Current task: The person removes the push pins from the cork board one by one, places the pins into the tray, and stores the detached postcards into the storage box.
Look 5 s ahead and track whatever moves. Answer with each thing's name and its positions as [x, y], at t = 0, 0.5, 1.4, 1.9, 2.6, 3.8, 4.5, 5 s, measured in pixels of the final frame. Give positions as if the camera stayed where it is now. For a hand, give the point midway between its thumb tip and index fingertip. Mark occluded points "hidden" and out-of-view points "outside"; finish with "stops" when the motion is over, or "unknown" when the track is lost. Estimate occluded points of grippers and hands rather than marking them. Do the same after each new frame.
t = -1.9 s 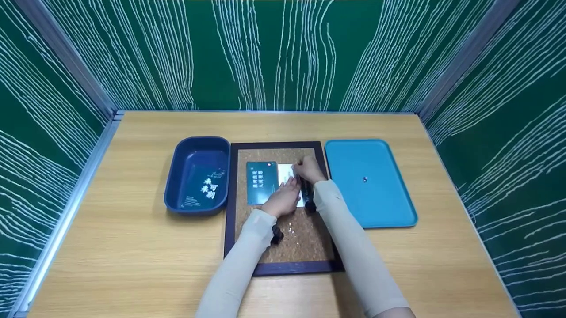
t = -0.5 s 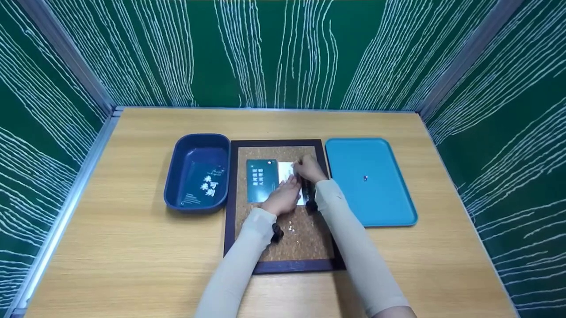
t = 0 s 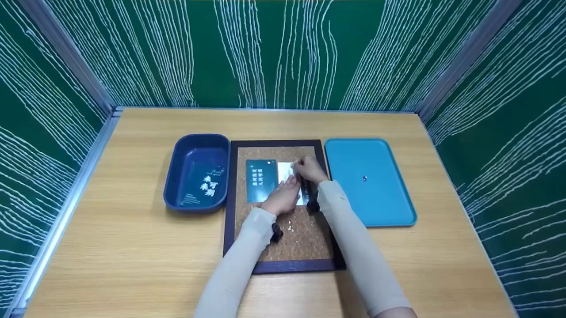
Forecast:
small metal push pin: [292, 164] [296, 164] [313, 160] [328, 160] [353, 163] [363, 171] stops
right hand: [307, 165] [307, 163] [326, 159] [341, 159] [364, 162] [377, 169] stops

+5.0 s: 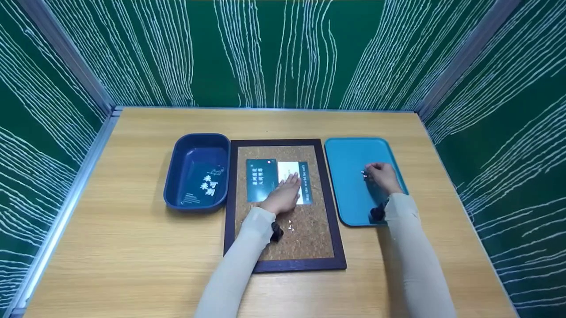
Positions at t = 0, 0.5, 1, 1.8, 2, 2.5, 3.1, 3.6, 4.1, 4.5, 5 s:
right hand: [377, 165] [370, 158] [356, 153] [334, 156] [330, 159] [325, 162] [324, 163] [324, 163] [323, 164] [320, 167] [319, 171]

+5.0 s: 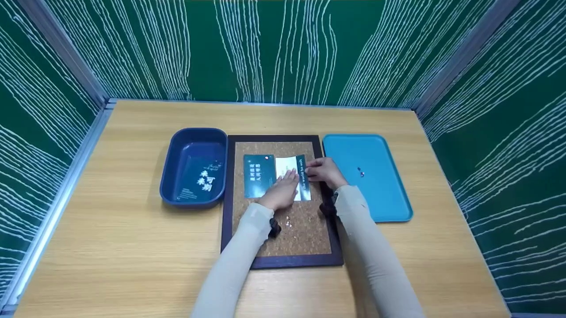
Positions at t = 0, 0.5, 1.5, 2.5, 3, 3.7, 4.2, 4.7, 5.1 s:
left hand: [310, 180] [310, 181] [310, 181] [295, 156] [271, 146] [239, 144] [216, 143] [192, 146] [178, 152]

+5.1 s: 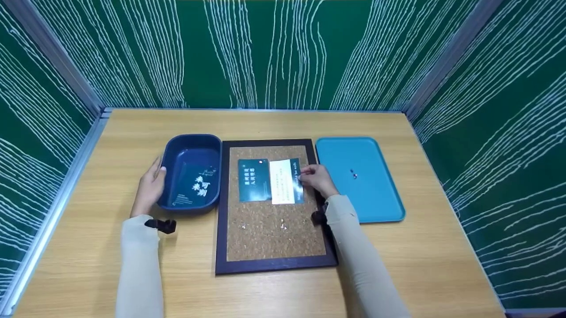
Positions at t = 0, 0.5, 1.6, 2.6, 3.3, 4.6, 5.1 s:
white postcard with teal stripe: [286, 181] [286, 181] [286, 181] [285, 177] [277, 169] [234, 162] [216, 165]
right hand: [311, 173] [311, 173] [311, 173] [311, 170] [304, 161] [263, 154] [245, 157]

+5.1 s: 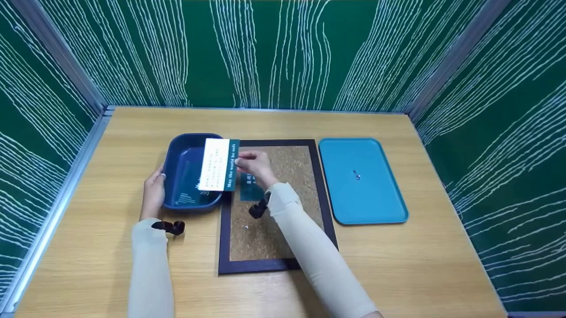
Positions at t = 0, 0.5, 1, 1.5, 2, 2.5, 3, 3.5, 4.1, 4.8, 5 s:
white postcard with teal stripe: [219, 164] [206, 169] [199, 172] [199, 176] [196, 180] [196, 180] [194, 185] stops
left hand: [174, 166] [174, 165] [175, 166] [174, 166] [174, 165] [174, 165] [175, 166] [174, 166] [173, 164] [202, 153] [216, 153]
right hand: [248, 157] [235, 161] [226, 163] [222, 167] [222, 170] [221, 169] [222, 170] [219, 172] [224, 166] [256, 158] [264, 157]

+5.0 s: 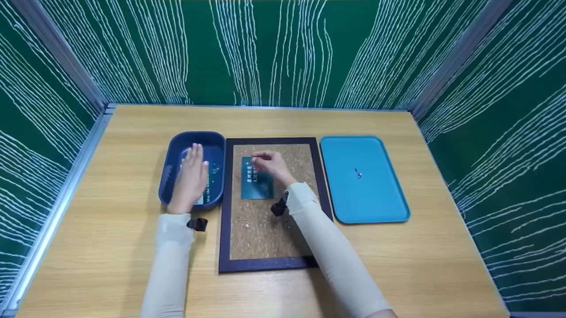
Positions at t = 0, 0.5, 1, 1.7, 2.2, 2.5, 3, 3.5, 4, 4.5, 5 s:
left hand: [216, 151] [250, 155] unknown
right hand: [264, 156] [277, 155] [281, 155] [280, 157] stops

